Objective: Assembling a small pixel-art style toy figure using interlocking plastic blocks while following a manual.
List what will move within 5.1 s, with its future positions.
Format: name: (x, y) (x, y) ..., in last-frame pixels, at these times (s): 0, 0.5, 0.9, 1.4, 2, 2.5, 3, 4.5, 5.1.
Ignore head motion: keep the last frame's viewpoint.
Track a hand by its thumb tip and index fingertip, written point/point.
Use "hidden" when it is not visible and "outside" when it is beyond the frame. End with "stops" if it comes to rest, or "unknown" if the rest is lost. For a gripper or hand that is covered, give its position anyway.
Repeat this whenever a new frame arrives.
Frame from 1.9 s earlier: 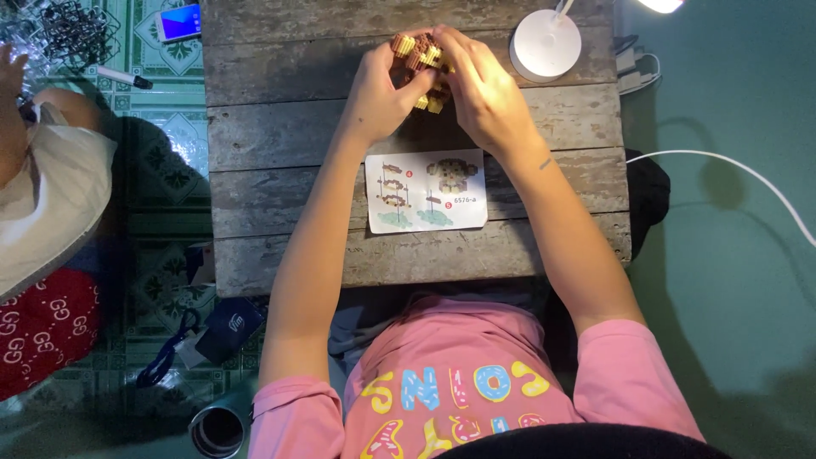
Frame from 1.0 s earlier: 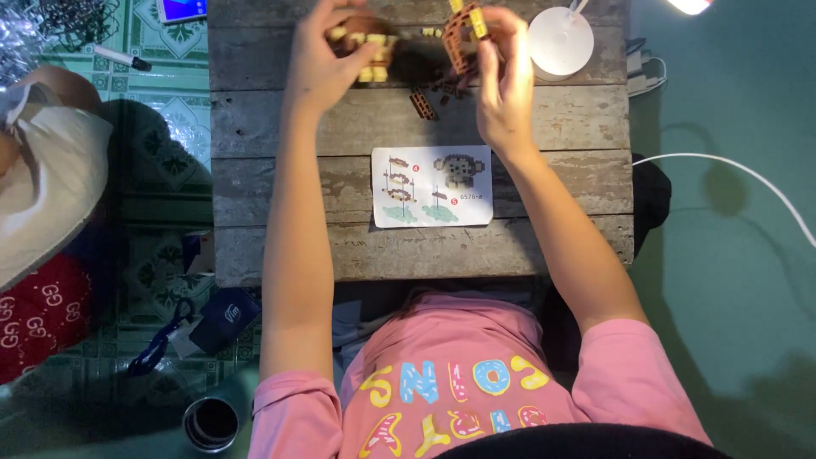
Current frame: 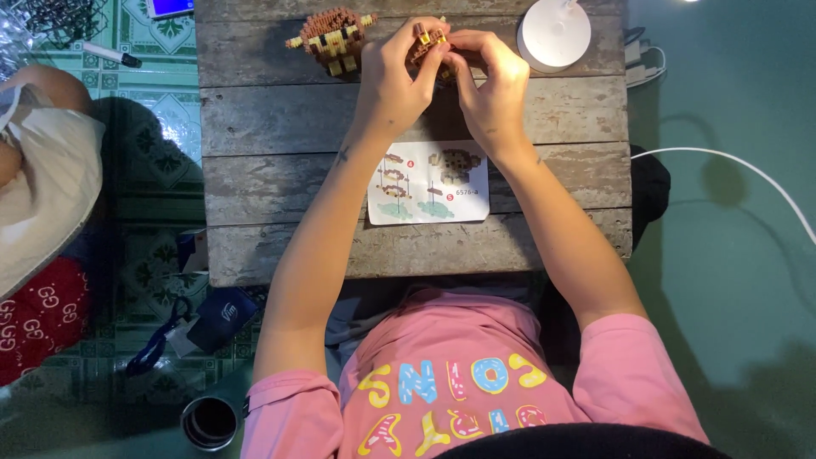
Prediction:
brown block section with yellow bits: (428, 45) (409, 36) (418, 40) (439, 47) (441, 45) (441, 46) (442, 47) (418, 60) (398, 50)
left hand: (444, 43)/(444, 32) (421, 24)/(421, 9) (419, 33)/(422, 8) (446, 55)/(448, 39) (443, 56)/(452, 43) (443, 52)/(454, 43) (448, 62)/(455, 27) (446, 60)/(439, 55) (421, 45)/(422, 42)
right hand: (446, 50)/(449, 45) (506, 38)/(491, 25) (495, 40)/(494, 16) (451, 43)/(452, 25) (455, 43)/(459, 41) (457, 42)/(459, 41) (458, 42)/(463, 35) (452, 47)/(447, 39) (446, 83)/(434, 76)

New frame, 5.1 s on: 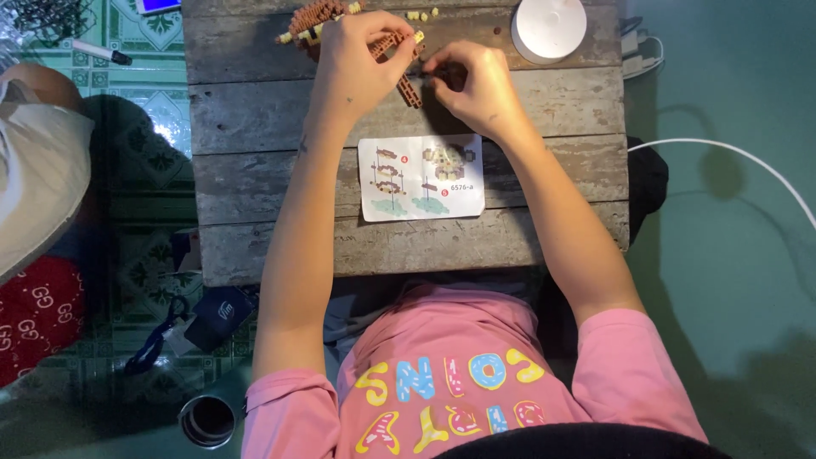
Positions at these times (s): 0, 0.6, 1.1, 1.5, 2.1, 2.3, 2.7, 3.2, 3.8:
brown block section with yellow bits: (391, 43) (406, 55) (388, 29) (383, 24) (401, 36) (421, 53) (426, 51) (410, 33) (411, 32)
left hand: (414, 38)/(416, 35) (429, 61)/(427, 55) (416, 32)/(407, 33) (407, 24)/(404, 23) (413, 32)/(419, 49) (436, 49)/(424, 67) (443, 53)/(443, 60) (422, 40)/(423, 49) (432, 34)/(427, 28)
right hand: (441, 77)/(429, 70) (434, 58)/(436, 60) (442, 24)/(431, 14) (429, 13)/(435, 21) (431, 36)/(424, 34) (441, 58)/(445, 63) (447, 57)/(447, 63) (435, 75)/(440, 72) (430, 75)/(430, 56)

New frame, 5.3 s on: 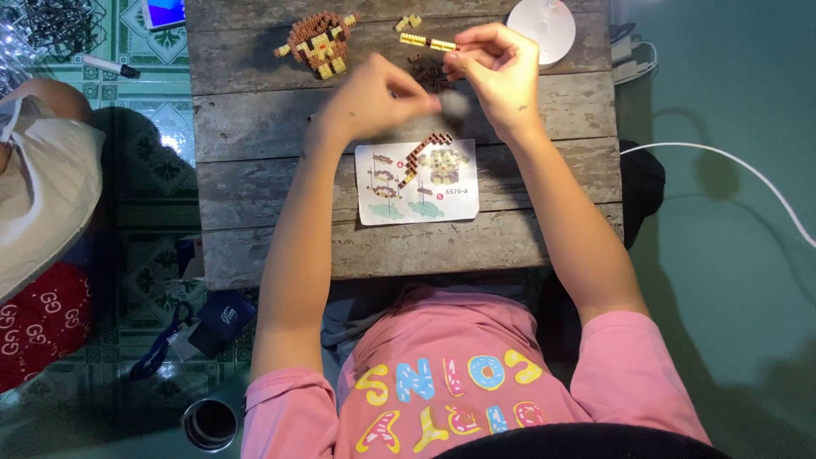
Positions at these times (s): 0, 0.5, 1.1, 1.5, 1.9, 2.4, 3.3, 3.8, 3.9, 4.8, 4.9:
long yellow block strip: (428, 42) (409, 59) (403, 53) (411, 63) (414, 64) (416, 65) (378, 28) (373, 33) (381, 35) (413, 37) (415, 38)
left hand: (435, 105)/(433, 107) (427, 58)/(430, 54) (416, 53)/(422, 46) (430, 64)/(434, 56) (430, 68)/(435, 55) (428, 67)/(435, 59) (381, 31)/(385, 13) (384, 34)/(384, 27) (390, 35)/(390, 24) (413, 42)/(412, 39) (411, 41)/(414, 35)
right hand: (446, 55)/(454, 42) (429, 69)/(437, 62) (426, 72)/(433, 44) (436, 61)/(436, 56) (438, 63)/(436, 61) (436, 66)/(436, 60) (410, 25)/(402, 2) (405, 37)/(403, 38) (409, 31)/(405, 25) (501, 40)/(487, 26) (504, 32)/(480, 19)

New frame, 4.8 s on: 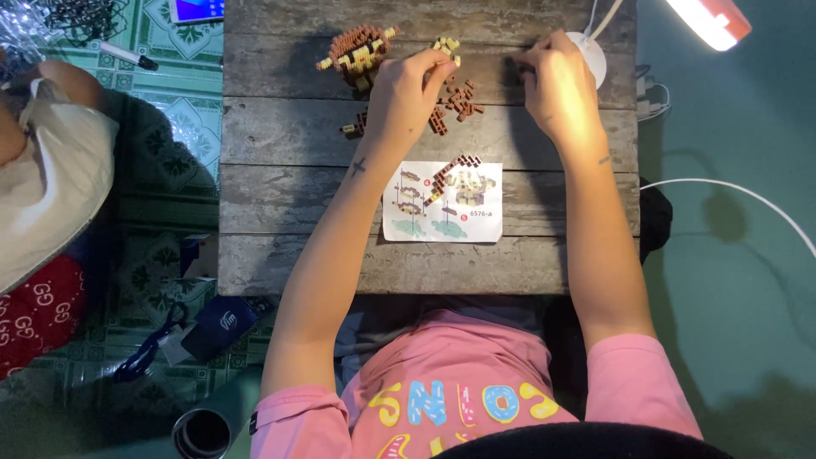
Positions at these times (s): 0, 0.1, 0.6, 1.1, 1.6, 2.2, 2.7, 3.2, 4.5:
brown block section with yellow bits: (447, 172) (447, 172) (447, 172) (447, 172) (442, 177) (463, 123) (441, 111) (424, 104) (437, 101)
left hand: (454, 65)/(452, 61) (452, 64)/(453, 58) (458, 58)/(463, 57) (440, 57)/(436, 50) (446, 70)/(441, 68) (463, 127)/(470, 114) (469, 112)/(453, 110) (452, 101)/(457, 89) (461, 106)/(454, 91)
right hand: (533, 71)/(520, 56) (538, 64)/(517, 50) (466, 63)/(468, 61) (466, 58)/(465, 58) (471, 155)/(473, 143) (490, 109)/(500, 89) (475, 106)/(476, 96) (455, 113)/(461, 88) (467, 100)/(468, 95)

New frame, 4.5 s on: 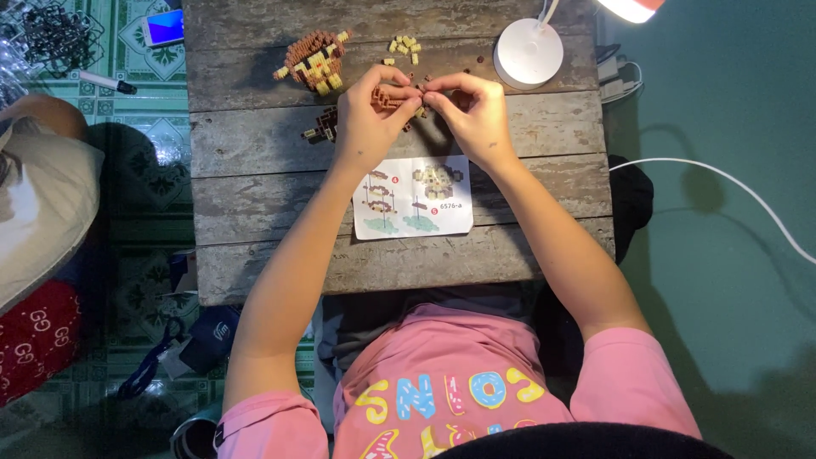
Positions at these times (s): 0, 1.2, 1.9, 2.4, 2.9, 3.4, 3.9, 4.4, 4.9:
brown block section with yellow bits: (393, 98) (384, 85) (375, 75) (363, 69) (364, 73) (368, 73) (376, 79) (382, 90) (386, 89)
left hand: (419, 100)/(408, 86) (402, 81)/(394, 60) (391, 70)/(382, 53) (378, 64)/(369, 45) (381, 65)/(370, 47) (383, 67)/(374, 49) (394, 76)/(387, 58) (406, 87)/(400, 78) (408, 94)/(401, 70)
right hand: (425, 95)/(425, 89) (429, 103)/(430, 98) (417, 100)/(426, 94) (406, 57)/(412, 55) (389, 111)/(393, 82) (402, 117)/(398, 105) (433, 74)/(428, 57) (410, 102)/(411, 100) (417, 89)/(416, 83)

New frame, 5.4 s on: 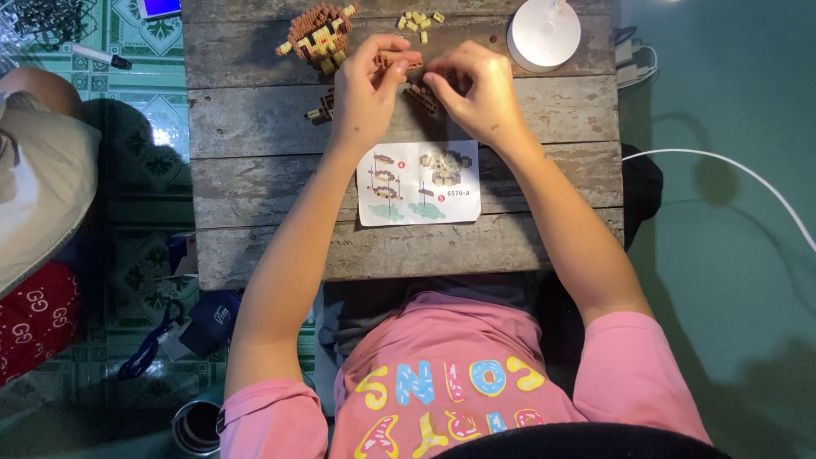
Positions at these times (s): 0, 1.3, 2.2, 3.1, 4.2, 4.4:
brown block section with yellow bits: (398, 60) (402, 68) (408, 72) (409, 64) (425, 80) (417, 73)
left hand: (405, 62)/(409, 49) (417, 75)/(418, 57) (413, 69)/(419, 62) (412, 67)/(413, 50) (426, 82)/(427, 71) (423, 78)/(419, 66)
right hand: (428, 75)/(427, 70) (423, 86)/(423, 86) (420, 92)/(420, 94) (416, 93)/(424, 82) (433, 96)/(434, 92) (435, 89)/(435, 85)

